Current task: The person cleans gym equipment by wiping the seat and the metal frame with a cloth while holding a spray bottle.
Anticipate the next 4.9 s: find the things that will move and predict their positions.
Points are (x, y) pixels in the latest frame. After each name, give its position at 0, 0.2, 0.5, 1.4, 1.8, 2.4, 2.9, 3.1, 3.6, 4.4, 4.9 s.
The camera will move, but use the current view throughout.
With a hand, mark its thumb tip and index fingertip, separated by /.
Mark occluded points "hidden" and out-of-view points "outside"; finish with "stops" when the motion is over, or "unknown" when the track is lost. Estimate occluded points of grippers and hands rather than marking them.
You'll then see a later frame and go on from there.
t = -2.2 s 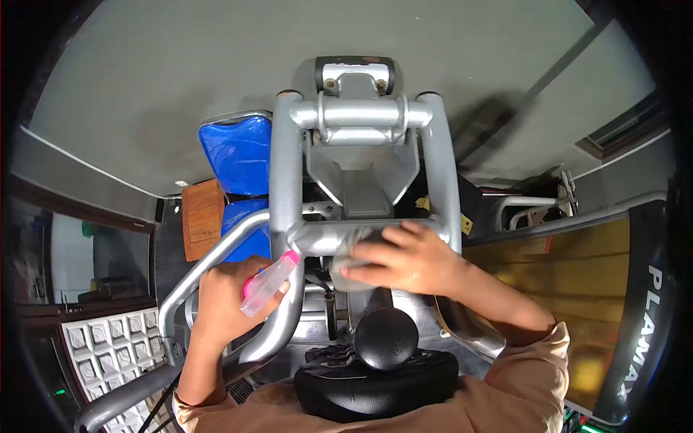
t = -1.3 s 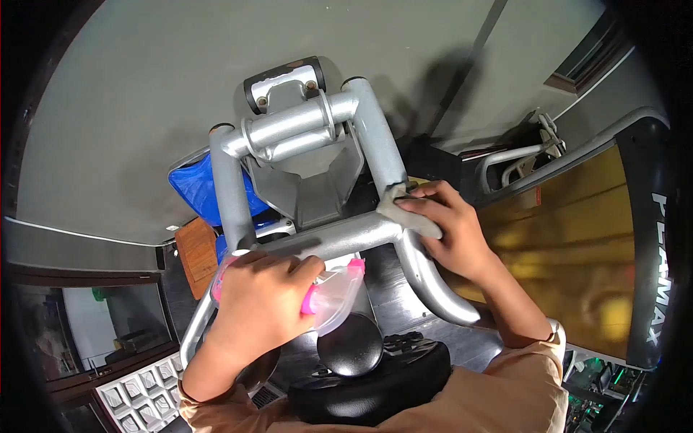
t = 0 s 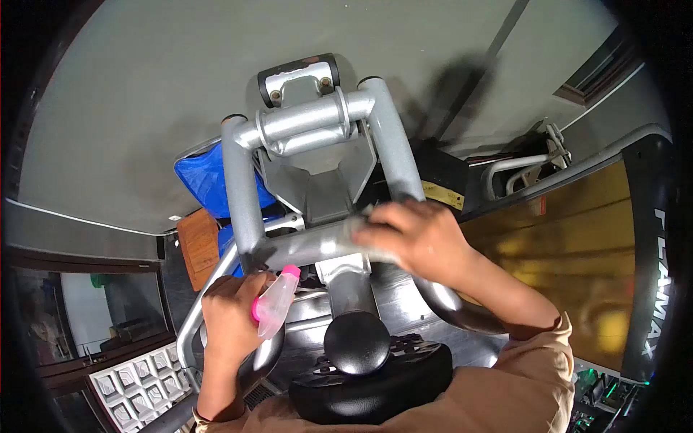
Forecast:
clear spray bottle with pink nozzle: (264, 307) (265, 307) (260, 308) (244, 314) (253, 315) (253, 316) (257, 311) (263, 308) (266, 300) (247, 296) outside
gray cleaning cloth: (370, 235) (306, 254) (290, 248) (438, 251) (439, 237) (431, 237) (431, 239) (429, 242) (431, 254) (459, 307) outside
left hand: (286, 298)/(267, 281) (285, 297)/(266, 280) (282, 302)/(263, 283) (263, 300)/(247, 292) (271, 303)/(256, 292) (271, 305)/(256, 294) (271, 295)/(254, 285) (271, 293)/(255, 280) (274, 294)/(261, 283) (257, 298)/(239, 286) outside
right hand: (386, 249)/(363, 238) (332, 263)/(309, 258) (322, 255)/(282, 248) (446, 264)/(425, 244) (448, 250)/(432, 227) (435, 255)/(427, 225) (435, 261)/(427, 227) (435, 264)/(424, 232) (440, 265)/(429, 247) (469, 307)/(461, 309) (523, 428)/outside

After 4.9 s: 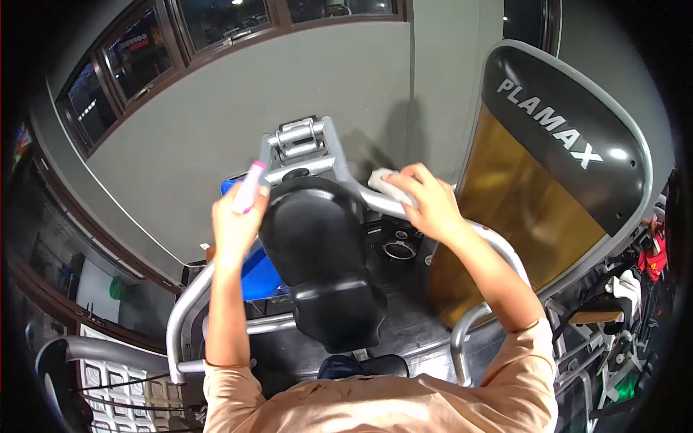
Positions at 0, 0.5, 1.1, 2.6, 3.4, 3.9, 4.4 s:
clear spray bottle with pink nozzle: (245, 197) (325, 327) (344, 374) (388, 366) (453, 397) (415, 406) (421, 387)
gray cleaning cloth: (390, 186) (435, 300) (423, 304) (454, 289) (484, 371) (471, 387) (455, 364)
left hand: (264, 189)/(254, 193) (342, 315)/(336, 288) (363, 362)/(353, 337) (400, 351)/(367, 327) (472, 381)/(458, 369) (438, 390)/(423, 374) (445, 377)/(416, 349)
right hand: (406, 201)/(388, 179) (442, 310)/(434, 293) (432, 313)/(424, 298) (462, 272)/(450, 266) (486, 352)/(473, 337) (485, 377)/(463, 367) (463, 346)/(452, 331)

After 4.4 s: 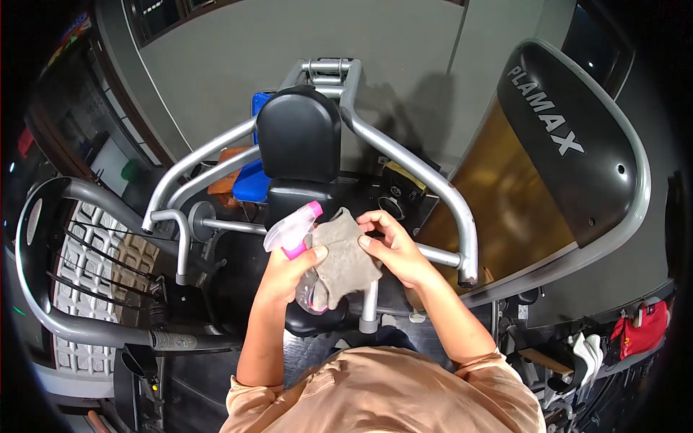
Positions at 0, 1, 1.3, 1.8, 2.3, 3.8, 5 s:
clear spray bottle with pink nozzle: (301, 255) (420, 224) (403, 227) (372, 191) (356, 164) (347, 137) (384, 163)
gray cleaning cloth: (343, 257) (425, 184) (408, 188) (426, 147) (411, 123) (412, 126) (357, 94)
left hand: (323, 253)/(315, 221) (428, 226)/(442, 206) (413, 228)/(421, 208) (394, 185)/(391, 175) (367, 139)/(357, 132) (356, 118)/(350, 131) (395, 149)/(387, 149)
right hand: (358, 243)/(355, 226) (447, 164)/(399, 167) (432, 179)/(395, 183) (450, 131)/(416, 120) (414, 113)/(405, 117) (416, 121)/(410, 119) (356, 101)/(356, 90)

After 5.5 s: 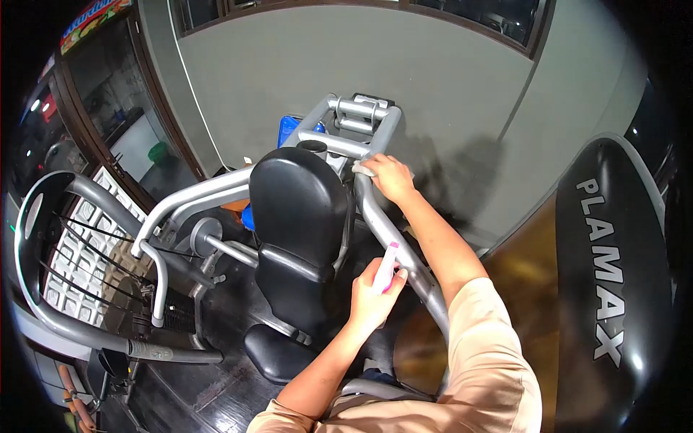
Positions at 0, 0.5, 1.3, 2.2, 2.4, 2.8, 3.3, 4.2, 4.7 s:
clear spray bottle with pink nozzle: (382, 281) (380, 280) (375, 278) (375, 278) (376, 279) (375, 280) (371, 278) (345, 257) (348, 261)
gray cleaning cloth: (365, 168) (367, 162) (357, 171) (356, 181) (357, 190) (359, 189) (364, 196) (397, 181) (385, 182)
left hand: (405, 270)/(395, 267) (401, 270)/(393, 265) (396, 267)/(388, 263) (394, 269)/(388, 261) (395, 268)/(388, 262) (394, 269)/(388, 261) (390, 265)/(384, 257) (368, 238)/(355, 254) (369, 244)/(360, 247)
right hand: (375, 177)/(364, 165) (377, 169)/(367, 158) (365, 172)/(355, 169) (363, 178)/(356, 177) (364, 186)/(357, 184) (365, 189)/(358, 189) (373, 201)/(363, 199) (399, 187)/(397, 176) (386, 189)/(382, 177)

